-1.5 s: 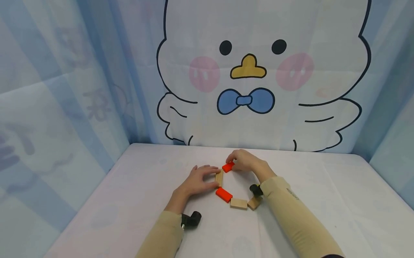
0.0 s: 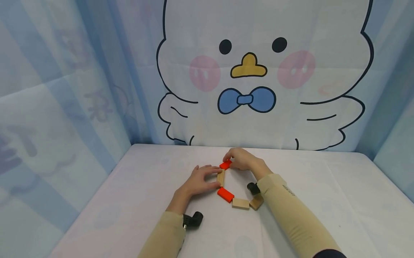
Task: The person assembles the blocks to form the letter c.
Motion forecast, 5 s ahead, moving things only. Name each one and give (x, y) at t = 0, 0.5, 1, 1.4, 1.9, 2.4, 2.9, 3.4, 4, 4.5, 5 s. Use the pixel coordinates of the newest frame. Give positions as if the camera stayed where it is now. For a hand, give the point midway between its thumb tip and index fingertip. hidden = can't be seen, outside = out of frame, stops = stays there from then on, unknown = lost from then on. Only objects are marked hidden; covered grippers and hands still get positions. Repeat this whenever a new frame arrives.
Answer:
plain wooden block: hidden hidden hidden (245, 167) (245, 167) (244, 167) (240, 164) (239, 162) stops
right hand: (227, 163) (227, 164) (229, 161) (235, 160) (242, 164) (243, 165) (240, 163) (239, 161) (237, 160) (238, 158) (241, 155)

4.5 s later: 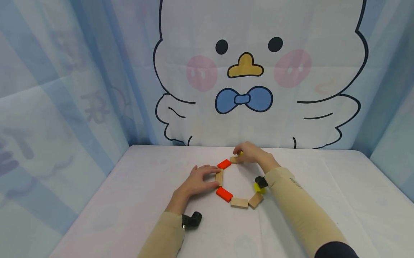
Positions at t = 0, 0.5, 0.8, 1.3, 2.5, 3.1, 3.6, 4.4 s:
yellow rectangular block: (242, 155) (242, 155) (242, 155) (244, 157) (251, 162) (250, 164) stops
right hand: (236, 157) (239, 155) (241, 154) (244, 156) (252, 161) stops

